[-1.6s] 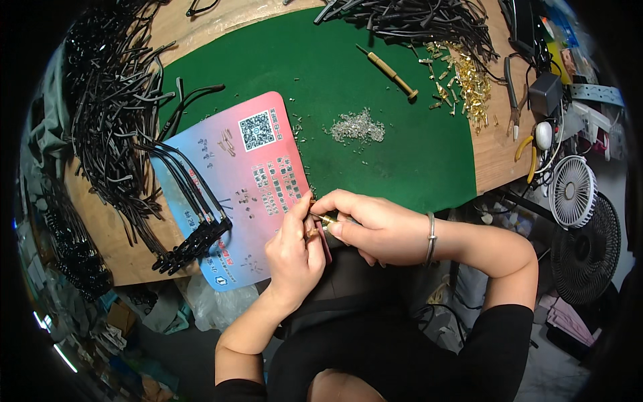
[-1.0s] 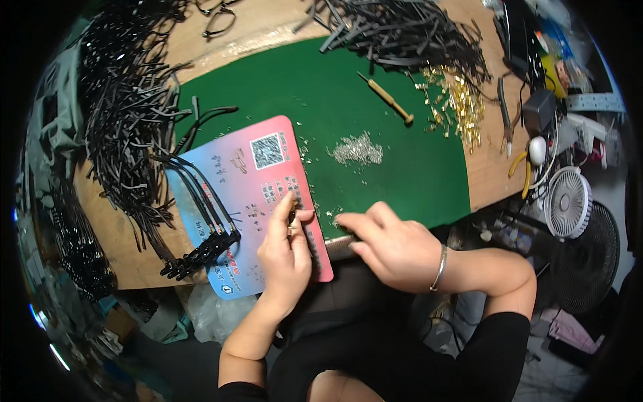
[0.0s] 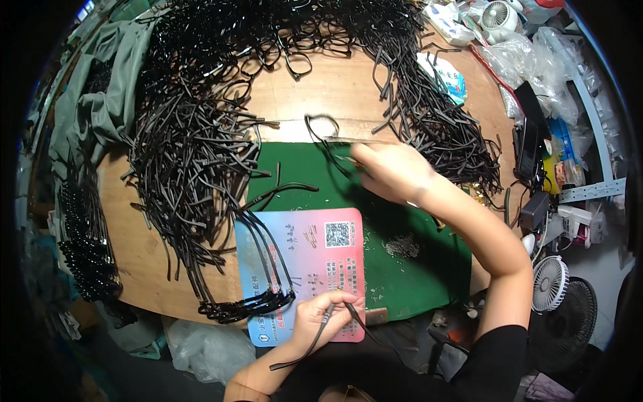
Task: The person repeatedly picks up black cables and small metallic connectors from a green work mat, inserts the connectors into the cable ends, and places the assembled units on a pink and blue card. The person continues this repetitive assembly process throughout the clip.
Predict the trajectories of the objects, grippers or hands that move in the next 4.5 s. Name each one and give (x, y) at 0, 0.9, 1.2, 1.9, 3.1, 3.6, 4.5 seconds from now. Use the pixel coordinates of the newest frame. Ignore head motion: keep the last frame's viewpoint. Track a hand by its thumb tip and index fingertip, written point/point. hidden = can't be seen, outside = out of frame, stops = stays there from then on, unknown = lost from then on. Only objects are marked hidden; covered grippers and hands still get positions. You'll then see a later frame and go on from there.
green electric screwdriver with brass tip: (357, 164) hidden hidden hidden hidden hidden (381, 290)
black eyeglass front frame: (330, 141) (362, 330) (355, 331) (359, 329) (356, 334) (355, 335) (361, 333)
black eyeglass temple arm: (308, 348) (275, 299) (290, 291) (309, 316) hidden (309, 279) (313, 294)
black eyeglass temple arm: (370, 335) (322, 335) (333, 329) (338, 340) (333, 343) (333, 339) (342, 340)
left hand: (352, 308)/(353, 297) (328, 289)/(326, 284) (340, 286)/(339, 283) (341, 291)/(346, 285) (348, 291)/(350, 286) stops
right hand: (363, 167)/(362, 160) (381, 341)/(383, 341) (375, 335)/(365, 331) (380, 319)/(382, 285) (395, 309)/(381, 293) (377, 311)/(362, 294) (373, 306)/(366, 288)

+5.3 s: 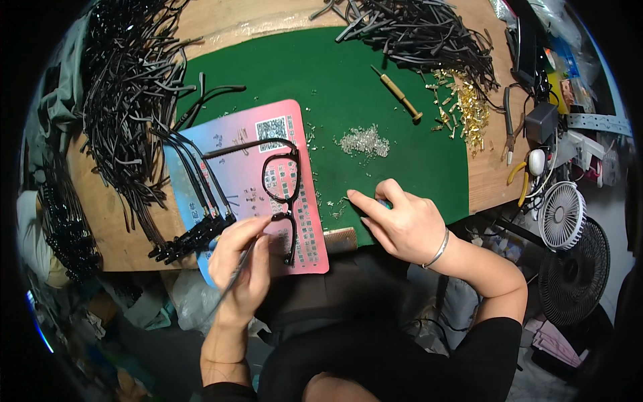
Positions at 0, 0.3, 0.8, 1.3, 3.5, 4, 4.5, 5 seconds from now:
green electric screwdriver with brass tip: (382, 204) (380, 209) (370, 207) (341, 241) (368, 214) (374, 213) (440, 123) (468, 180)
black eyeglass front frame: (284, 206) (282, 205) (283, 192) (280, 194) hidden hidden hidden hidden
black eyeglass temple arm: (249, 145) (244, 159) (240, 133) (215, 133) hidden hidden hidden hidden
black eyeglass temple arm: (233, 281) (279, 318) (293, 309) (264, 299) hidden hidden hidden hidden
black eyeglass temple arm: hidden hidden hidden hidden (105, 188) (148, 199) (263, 222) (290, 252)
left hand: (263, 232)/(263, 221) (292, 273)/(297, 268) (298, 256)/(300, 250) (295, 250)/(290, 250) (121, 204)/(113, 200) (108, 200)/(108, 189) (264, 242)/(259, 196) (351, 229)/(363, 207)
right hand: (373, 218)/(355, 194) (375, 221)/(353, 200) (369, 220)/(342, 201) (336, 262)/(312, 246) (361, 221)/(351, 203) (365, 223)/(361, 204) (436, 129)/(441, 122) (440, 189)/(447, 184)

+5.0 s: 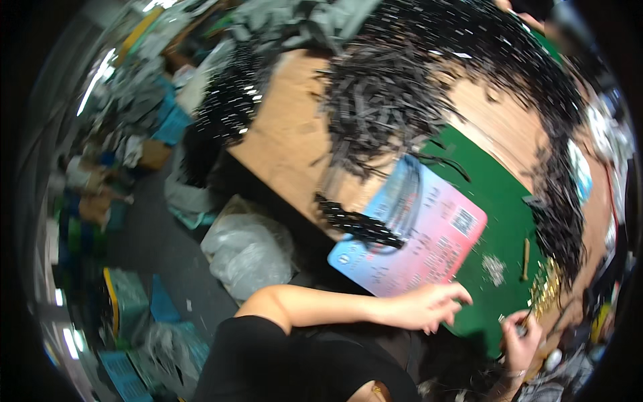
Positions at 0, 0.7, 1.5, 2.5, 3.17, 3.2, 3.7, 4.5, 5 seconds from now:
green electric screwdriver with brass tip: (520, 329) (482, 320) hidden hidden (441, 301) (441, 302) (442, 300) (445, 298) (466, 303)
black eyeglass temple arm: (418, 291) (403, 326) (417, 302) (420, 293) (425, 305) (425, 305) (424, 306) (427, 299) (450, 278)
left hand: (456, 307)/(467, 301) (448, 322)/(455, 323) (422, 290)/(436, 280) (425, 284)/(433, 278) (431, 286)/(440, 276) (431, 286)/(440, 276) (430, 285)/(441, 275) (431, 285)/(442, 276) (451, 271)/(458, 263)
right hand: (504, 324)/(508, 324) (459, 323)/(465, 320) (473, 316)/(485, 297) (463, 311)/(469, 290) (440, 310)/(440, 291) (440, 309)/(440, 292) (439, 309)/(442, 295) (443, 298)/(444, 281) (457, 305)/(465, 290)

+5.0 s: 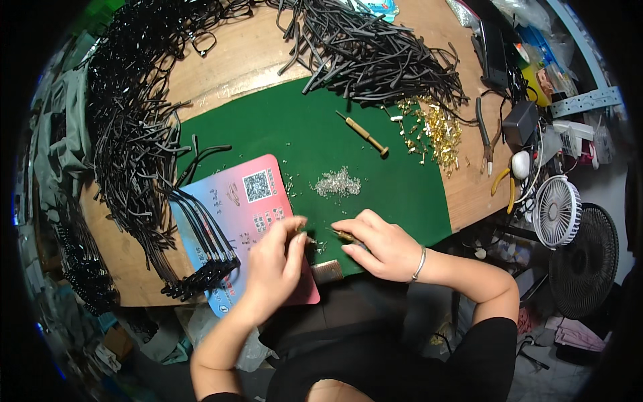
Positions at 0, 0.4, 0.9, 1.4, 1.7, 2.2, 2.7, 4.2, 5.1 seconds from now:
green electric screwdriver with brass tip: (351, 238) (360, 236) (395, 111) (427, 136) (363, 241) (345, 246) (344, 271) (330, 268) (336, 270)
black eyeglass temple arm: (304, 239) (279, 259) (234, 293) (271, 290) hidden hidden hidden hidden hidden
black eyeglass temple arm: hidden (313, 82) (276, 262) (280, 312) (312, 287) (313, 294) (329, 297) (298, 275) (299, 267)
left hand: (297, 234)/(298, 220) (320, 89)/(304, 95) (272, 296)/(271, 271) (287, 284)/(288, 276) (319, 278)/(329, 265) (319, 285)/(331, 268) (325, 303)/(339, 284) (295, 261)/(298, 245) (295, 262)/(296, 240)
right hand: (343, 249)/(337, 228) (348, 247)/(344, 233) (394, 117)/(398, 112) (418, 145)/(423, 143) (346, 262)/(350, 261) (329, 269)/(331, 254) (330, 303)/(329, 285) (330, 275)/(312, 261) (310, 260)/(306, 260)

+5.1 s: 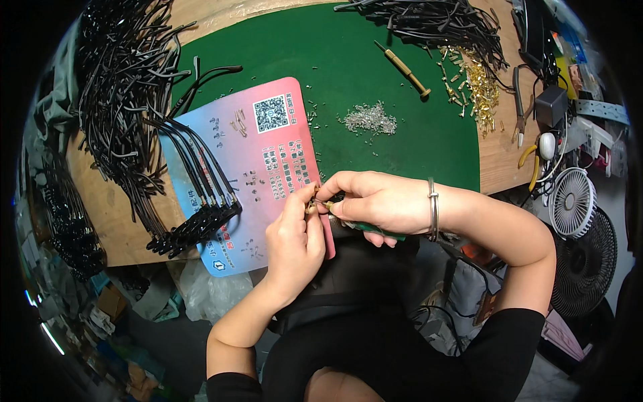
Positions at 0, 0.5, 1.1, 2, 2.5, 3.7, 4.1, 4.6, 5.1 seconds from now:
green electric screwdriver with brass tip: (360, 222) (345, 208) (347, 120) hidden hidden hidden (385, 194) (374, 192) (362, 190)
black eyeglass front frame: outside outside outside (262, 8) (333, 220) (308, 250) (309, 251) (306, 257) (305, 260)
black eyeglass temple arm: hidden hidden (306, 290) (310, 250) (272, 261) (295, 259) (293, 261) (272, 259) (286, 263)
black eyeglass temple arm: (313, 216) (316, 203) (334, 265) (299, 200) (209, 227) (263, 243) (261, 240) (252, 174) (245, 182)
left hand: (309, 210)/(313, 183) (307, 208)/(310, 175) (304, 218)/(315, 176) (300, 189)/(299, 181) (273, 198)/(271, 192) (294, 197)/(298, 190) (296, 200)/(301, 192) (297, 191)/(302, 188) (302, 195)/(305, 190)
right hand: (331, 207)/(323, 208) (350, 221)/(335, 195) (326, 136)/(340, 129) (283, 30)/(287, 27) (376, 248)/(367, 243) (387, 209)/(374, 182) (382, 209)/(357, 186) (364, 221)/(337, 202) (346, 221)/(319, 201)

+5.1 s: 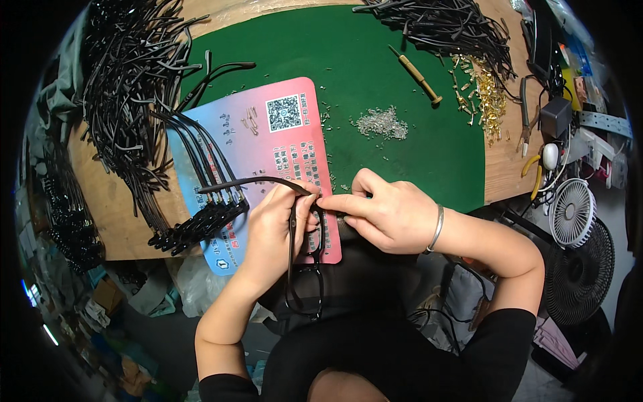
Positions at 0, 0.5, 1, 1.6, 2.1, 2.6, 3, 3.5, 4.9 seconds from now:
green electric screwdriver with brass tip: (370, 193) (359, 191) (374, 187) (393, 190) (389, 196) (387, 207) (357, 224) (359, 225) (380, 198)
black eyeglass front frame: (312, 261) (317, 262) (319, 247) (300, 193) (300, 191) (291, 180) (299, 176) (298, 177) (207, 378)
black eyeglass temple arm: (291, 263) (305, 265) (301, 249) (251, 285) (303, 319) (284, 285) (277, 292) (284, 294) (155, 317)
black eyeglass temple arm: (253, 180) (258, 190) (257, 214) (252, 118) (251, 144) (225, 109) (214, 108) (223, 101) (226, 307)
left hand: (310, 196)/(314, 190) (311, 195)/(312, 189) (304, 187)/(305, 178) (289, 218)/(295, 200) (316, 264)/(321, 257) (315, 238)/(311, 236) (308, 238)/(307, 235) (311, 235)/(310, 234) (182, 381)/(174, 364)
right hand: (353, 223)/(327, 203) (351, 212)/(324, 192) (358, 219)/(345, 185) (379, 207)/(362, 185) (382, 212)/(361, 190) (380, 229)/(352, 212) (355, 242)/(324, 232) (353, 244)/(328, 231) (369, 213)/(356, 182)

